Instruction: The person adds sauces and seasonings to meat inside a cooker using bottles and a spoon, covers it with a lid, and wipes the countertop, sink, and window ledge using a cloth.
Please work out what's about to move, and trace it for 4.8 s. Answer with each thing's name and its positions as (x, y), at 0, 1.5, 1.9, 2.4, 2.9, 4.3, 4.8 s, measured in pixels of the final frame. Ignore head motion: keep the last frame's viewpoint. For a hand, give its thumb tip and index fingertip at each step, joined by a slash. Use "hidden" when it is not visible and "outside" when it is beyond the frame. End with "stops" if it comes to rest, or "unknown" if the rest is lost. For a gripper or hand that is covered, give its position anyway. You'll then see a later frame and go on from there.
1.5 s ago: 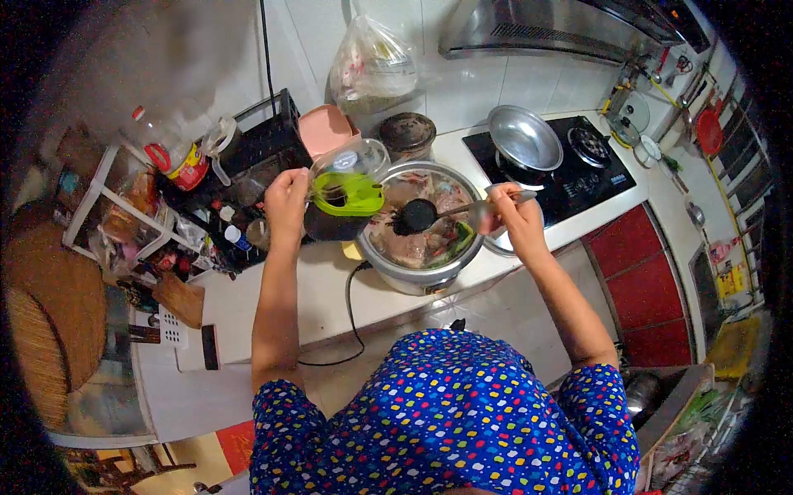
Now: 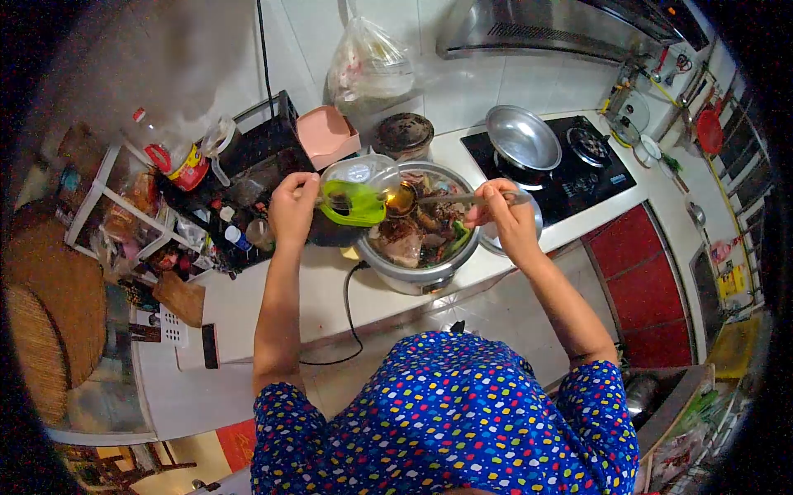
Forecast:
clear sauce jug with green lid: (346, 208) (354, 202) (345, 205) (313, 219) hidden (248, 193) (236, 123)
long-handled metal ladle: (446, 199) (454, 207) (455, 201) (452, 209) (484, 204) (469, 204) (483, 231)
left hand: (314, 176)/(314, 179) (333, 174)/(325, 176) (311, 172)/(311, 173) (266, 201)/(273, 202) unknown
right hand: (492, 187)/(478, 195) (490, 185)/(479, 195) (493, 183)/(482, 190) (486, 193)/(476, 201) (520, 197)/(510, 202) (522, 225)/(512, 222) (543, 256)/(533, 252)

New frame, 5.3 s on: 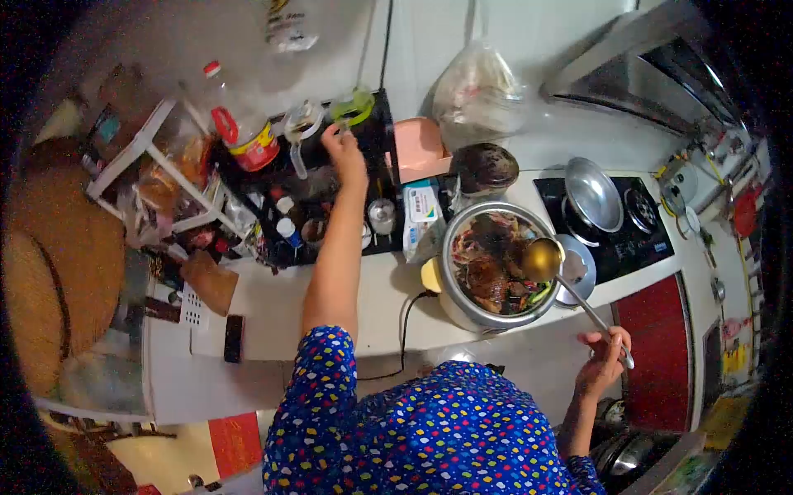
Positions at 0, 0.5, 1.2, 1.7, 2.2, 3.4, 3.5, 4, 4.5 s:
long-handled metal ladle: (574, 295) (558, 276) (565, 281) (555, 294) (563, 297) (521, 296) (529, 288) (526, 288) (537, 286)
left hand: (347, 132)/(336, 125) (355, 194)/(339, 186) (347, 349)/(343, 341) (364, 361)/(359, 354) (382, 341)/(380, 332) (338, 313)/(339, 307) (340, 313)/(341, 306) (345, 315)/(345, 308) (352, 316)/(353, 309)
right hand: (619, 337)/(610, 329) (592, 330)/(586, 318) (576, 334)/(566, 326) (570, 335)/(564, 329) (574, 351)/(564, 339) (536, 351)/(536, 337) (534, 356)/(536, 341) (537, 353)/(537, 337) (530, 355)/(530, 338)

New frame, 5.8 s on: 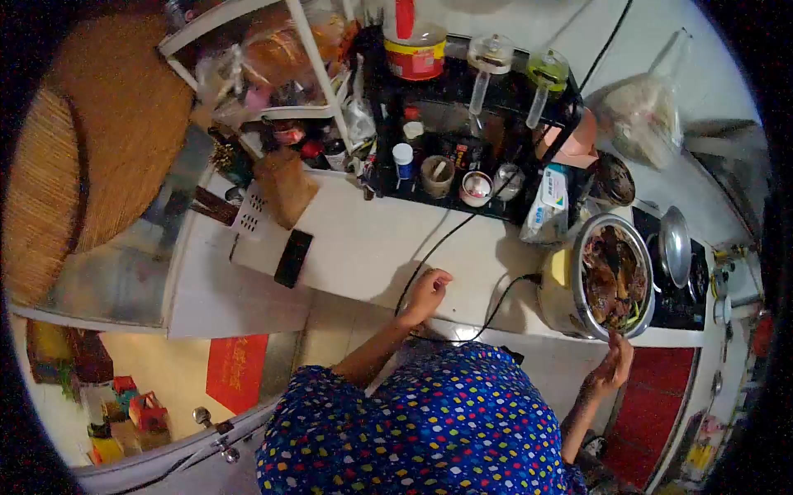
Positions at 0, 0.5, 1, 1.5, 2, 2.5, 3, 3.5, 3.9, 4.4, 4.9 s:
long-handled metal ladle: (618, 291) (632, 299) (638, 300) (652, 308) (632, 303) (607, 300) (592, 295) (589, 295) (594, 304) stops
large soy sauce bottle with red cap and handle: (413, 30) (413, 30) (413, 30) (413, 30) (413, 30) (413, 30) (413, 30) (413, 30) (413, 30) (432, 17) (415, 63)
left hand: (444, 285)/(448, 279) (438, 279)/(444, 273) (439, 281)/(444, 278) (442, 296)/(447, 292) (445, 323)/(450, 319) (434, 314)/(439, 311) (380, 277)/(385, 273) (395, 248)/(401, 245) (403, 46)/(395, 31) outside (361, 23)/(368, 35)
right hand: (616, 353)/(619, 335) (607, 350)/(609, 339) (603, 350)/(605, 341) (617, 375)/(616, 364) (599, 346)/(603, 341) (582, 346)/(585, 334) (569, 338)/(577, 326) (565, 341)/(583, 331) (564, 378)/(582, 370) (576, 417)/(591, 413) (551, 352)/(586, 334)

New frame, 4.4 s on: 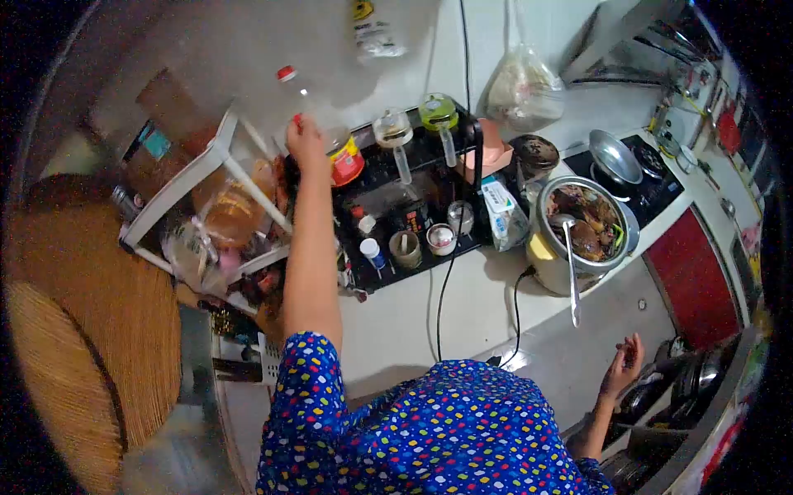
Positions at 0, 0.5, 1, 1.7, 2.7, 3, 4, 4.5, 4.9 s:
large soy sauce bottle with red cap and handle: (323, 131) (338, 189) (431, 334) (420, 346) (426, 343) (421, 343) (418, 334) (420, 304) (443, 272)
left hand: (306, 115)/(310, 119) (287, 187)/(295, 189) (430, 349)/(418, 343) (441, 359)/(425, 356) (438, 356)/(422, 352) (443, 357)/(424, 356) (417, 355)/(406, 348) (417, 317)/(407, 315) (455, 261)/(432, 265)
right hand: (624, 347)/(633, 335) (557, 321)/(572, 290) (460, 332)/(465, 299) (459, 325)/(468, 320) (466, 334)/(467, 315) (468, 324)/(469, 320) (489, 309)/(478, 310) (590, 305)/(580, 288) (584, 290)/(578, 281)

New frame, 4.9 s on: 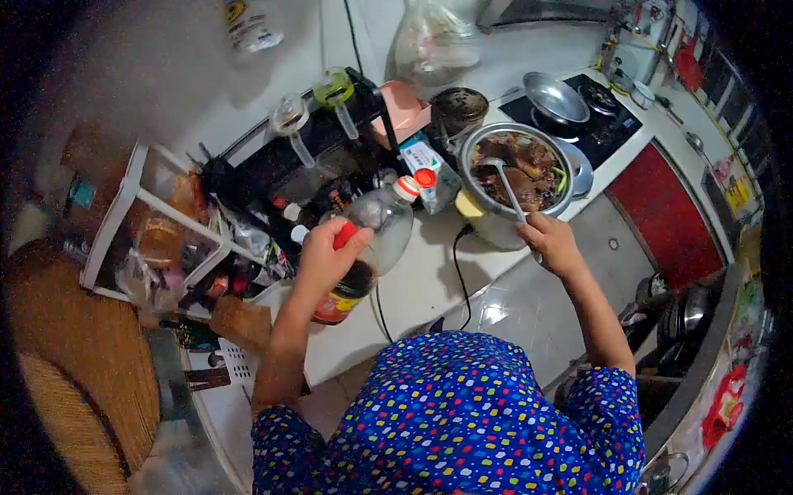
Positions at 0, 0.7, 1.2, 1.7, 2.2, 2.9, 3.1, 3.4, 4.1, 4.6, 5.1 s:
long-handled metal ladle: (512, 200) (535, 160) (545, 162) (558, 169) (560, 169) (559, 171) (557, 170) (555, 171) (556, 172) (555, 170) (553, 165)
large soy sauce bottle with red cap and handle: (364, 247) (393, 214) (403, 211) (413, 206) (403, 203) (407, 204) (405, 204) (405, 206) (407, 202) stops
left hand: (370, 233)/(348, 243) (426, 179)/(399, 189) (439, 174)/(415, 188) (443, 157)/(421, 172) (440, 151)/(415, 164) (442, 153)/(417, 162) (442, 152)/(415, 162) (445, 156)/(415, 164) (448, 155)/(421, 162) stops
right hand: (529, 238)/(520, 230) (571, 158)/(561, 158) (580, 156)/(567, 157) (592, 161)/(579, 164) (592, 158)/(580, 161) (587, 158)/(574, 163) (586, 157)/(573, 162) (585, 157)/(572, 163) (580, 157)/(569, 163) (579, 156)/(567, 162) (580, 151)/(568, 156)

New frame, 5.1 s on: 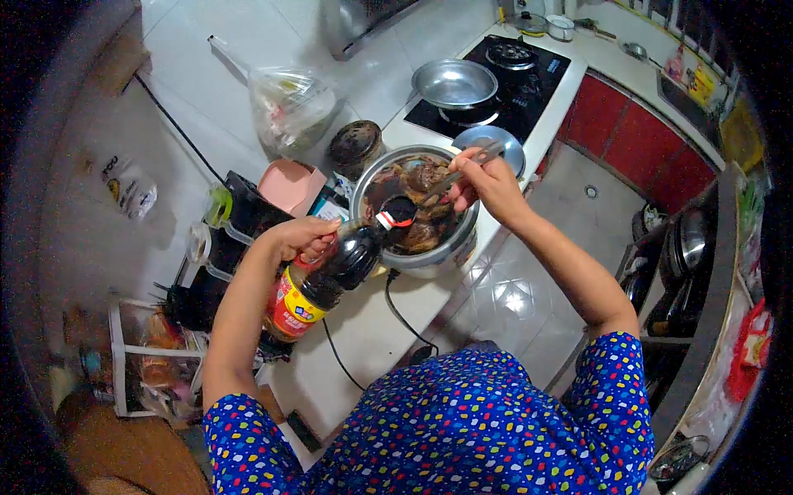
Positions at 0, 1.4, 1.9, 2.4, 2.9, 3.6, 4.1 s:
long-handled metal ladle: (440, 187) (459, 171) (439, 185) (420, 197) (428, 209) (423, 249) (423, 249)
large soy sauce bottle with red cap and handle: (325, 278) (298, 350) (295, 342) (303, 331) (298, 335) (316, 325) (289, 335)
left hand: (339, 219)/(323, 240) (251, 340)/(265, 351) (241, 351)/(256, 346) (254, 343)/(267, 330) (246, 337)/(246, 312) (253, 339)/(271, 326) (232, 344)/(248, 325)
right hand: (461, 159)/(453, 169) (481, 145)/(478, 152) (457, 152)/(457, 149) (455, 224)/(433, 218) (467, 238)/(442, 233) (514, 211)/(498, 201) (529, 208)/(525, 195)

